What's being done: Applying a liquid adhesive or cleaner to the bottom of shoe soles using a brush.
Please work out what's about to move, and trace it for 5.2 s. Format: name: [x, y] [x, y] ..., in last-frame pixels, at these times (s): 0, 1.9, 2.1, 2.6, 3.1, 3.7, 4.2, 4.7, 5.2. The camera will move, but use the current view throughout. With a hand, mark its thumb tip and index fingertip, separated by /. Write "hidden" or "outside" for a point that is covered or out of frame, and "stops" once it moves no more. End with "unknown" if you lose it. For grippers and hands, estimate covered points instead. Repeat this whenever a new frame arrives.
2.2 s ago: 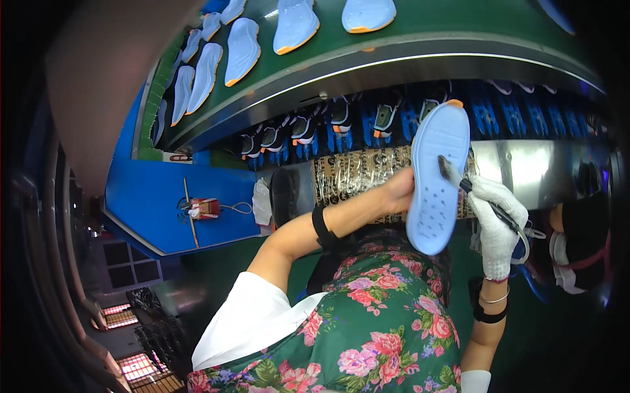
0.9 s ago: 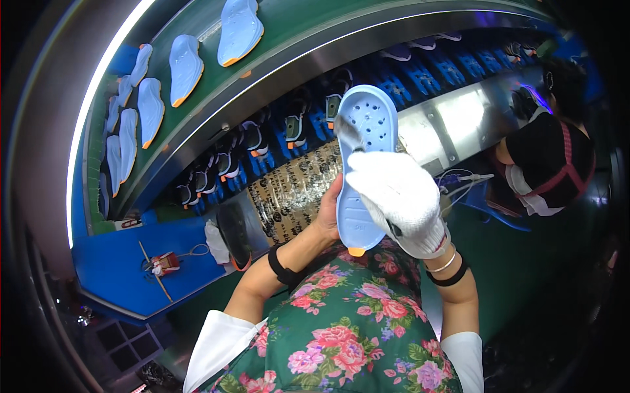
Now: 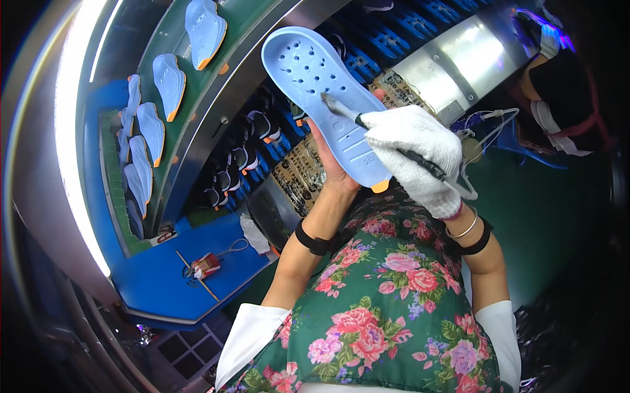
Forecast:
black-handled glue brush: [379, 133] [360, 185] [361, 164] [408, 135] [380, 135] [407, 160] [401, 128] [465, 127] [447, 117]
light blue shoe sole with orange tip: [325, 106] [358, 81] [369, 80] [373, 97] [364, 89] [355, 64] [372, 73] [272, 31] outside
left hand: [297, 119]/[362, 87] [294, 85]/[375, 70] [310, 85]/[379, 75] [321, 96]/[380, 92] [317, 92]/[385, 82] [305, 80]/[379, 55] [327, 92]/[398, 66] [209, 83]/[278, 12] [215, 30]/outside
right hand: [380, 150]/[375, 139] [388, 213]/[373, 207] [387, 193]/[377, 189] [412, 143]/[408, 134] [399, 176]/[384, 168] [402, 169]/[399, 158] [402, 129]/[397, 121] [474, 132]/[477, 117] [453, 120]/[449, 108]

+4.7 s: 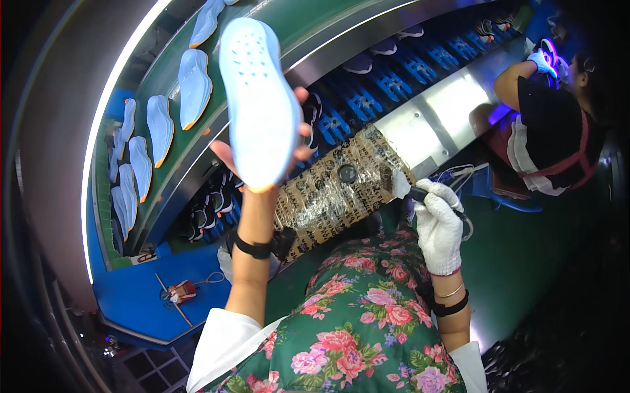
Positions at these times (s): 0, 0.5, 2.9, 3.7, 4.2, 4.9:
black-handled glue brush: [421, 196] [408, 184] [396, 166] [389, 154] [364, 124] [357, 158]
light blue shoe sole with orange tip: [258, 104] [233, 43] stops
light blue shoe sole with orange tip: hidden hidden [324, 200] [356, 173] [360, 167] [354, 157]
left hand: [201, 146]/[266, 83] [212, 74]/[245, 33] [303, 129]/[311, 136] [307, 152]/[363, 143] [326, 156]/[374, 145] [311, 154]/[363, 144]
right hand: [429, 200]/[434, 187] [413, 186]/[411, 176] [397, 176]/[395, 154] [388, 168]/[390, 151] [378, 179]/[369, 165] [365, 197]/[357, 186]

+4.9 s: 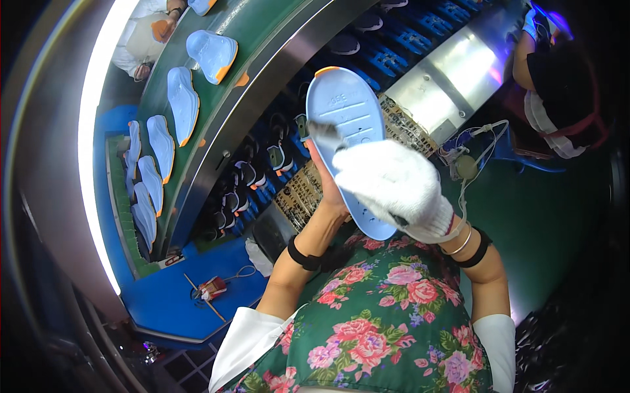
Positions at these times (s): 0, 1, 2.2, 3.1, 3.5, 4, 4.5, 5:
black-handled glue brush: [340, 146] [345, 184] [357, 193] [404, 163] [404, 136] [364, 122] [387, 118] [363, 126]
light blue shoe sole with orange tip: [349, 142] [325, 128] [372, 141] [380, 148] [376, 133] [377, 133] [361, 120] [345, 97]
left hand: [304, 147]/[359, 127] [275, 132]/[350, 113] [332, 105]/[375, 115] [326, 146]/[376, 132] [340, 147]/[399, 130] [349, 155]/[393, 141] [331, 132]/[380, 118] [315, 115]/[376, 90]
right hand: [356, 186]/[342, 176] [362, 217]/[354, 206] [382, 213]/[371, 208] [409, 176]/[405, 169] [412, 154]/[408, 140] [393, 165]/[375, 150] [397, 140]/[395, 128] [376, 163]/[368, 154]

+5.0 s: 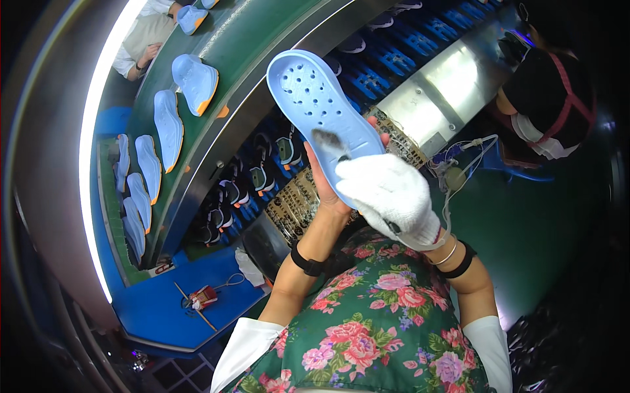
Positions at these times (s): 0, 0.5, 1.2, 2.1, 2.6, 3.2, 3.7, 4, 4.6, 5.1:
black-handled glue brush: [343, 157] [343, 193] [365, 187] [341, 224] [357, 219] [421, 175] [460, 160] [465, 145] [481, 128] [469, 101]
light blue shoe sole with orange tip: [328, 123] [318, 119] [320, 118] [352, 134] [337, 128] [343, 137] [243, 13] [262, 4] [262, 4] hidden
left hand: [299, 140]/[358, 115] [287, 137]/[356, 110] [276, 130]/[343, 105] [298, 129]/[360, 114] [302, 129]/[354, 112] [300, 154]/[361, 126] [219, 43]/[257, 13] [239, 28]/[278, 1] outside outside
right hand: [354, 191]/[347, 184] [361, 209]/[355, 202] [366, 209]/[364, 204] [367, 244]/[358, 242] [366, 220]/[364, 214] [430, 179]/[431, 171] [463, 163]/[464, 151] [468, 149]/[468, 137] [486, 133]/[487, 123] [478, 107]/[478, 95]

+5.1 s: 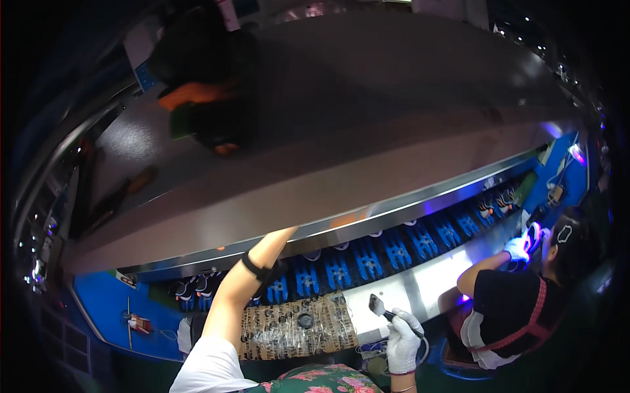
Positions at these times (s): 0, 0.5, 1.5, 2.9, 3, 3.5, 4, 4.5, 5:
black-handled glue brush: [392, 316] [388, 308] [321, 309] [317, 304] [322, 303] [291, 310] [308, 321] [296, 319] [293, 350]
light blue shoe sole with orange tip: hidden [276, 304] [309, 318] [309, 315] [306, 315] [317, 311] [312, 307] [312, 298] [301, 301]
left hand: [304, 194]/[301, 186] [259, 256]/[263, 253] [283, 298]/[323, 309] [286, 298]/[322, 305] [283, 298]/[317, 309] [287, 288]/[330, 288] [284, 286]/[326, 289] [283, 278]/[328, 290] [274, 283]/[318, 298]
right hand: [397, 322]/[401, 314] [393, 313]/[399, 306] [320, 320]/[320, 311] [313, 321]/[313, 315] [318, 320]/[320, 312] [295, 327]/[292, 321] [307, 334]/[308, 325] [299, 338]/[294, 331] [291, 352]/[291, 347]

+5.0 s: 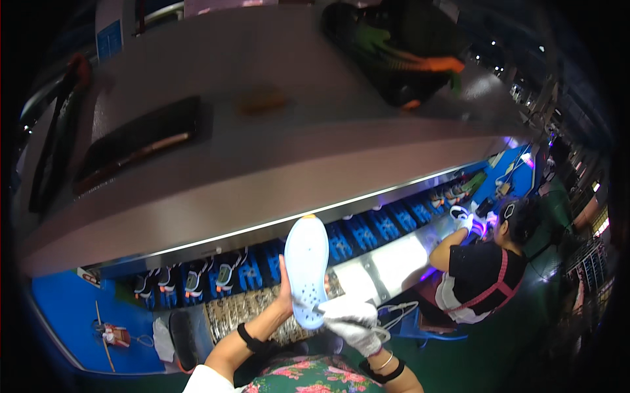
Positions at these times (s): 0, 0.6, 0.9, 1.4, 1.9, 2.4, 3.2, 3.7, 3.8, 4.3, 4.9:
black-handled glue brush: [327, 315] [310, 312] [320, 314] [312, 328] [348, 288] [346, 285] [358, 265] [361, 277] [364, 263] [345, 279] [346, 290]
light blue shoe sole with orange tip: [307, 271] [304, 264] [314, 269] [333, 284] [315, 281] [318, 283] [341, 286] [337, 271] [335, 264] [339, 245] [337, 246]
left hand: [275, 256]/[324, 266] [269, 248]/[322, 257] [280, 244]/[334, 260] [321, 252]/[345, 272] [307, 267]/[329, 276] [287, 264]/[320, 271] [315, 285]/[345, 290] [320, 268]/[349, 273] [319, 260]/[350, 263] [319, 246]/[357, 247] [310, 240]/[355, 242]
right hand: [324, 318]/[325, 313] [316, 331]/[313, 326] [327, 331]/[326, 326] [324, 347]/[318, 342] [349, 295]/[349, 288] [350, 299]/[349, 291] [359, 295]/[355, 284] [364, 289]/[364, 282] [367, 283]/[366, 275] [349, 296]/[351, 288] [350, 309]/[351, 305]

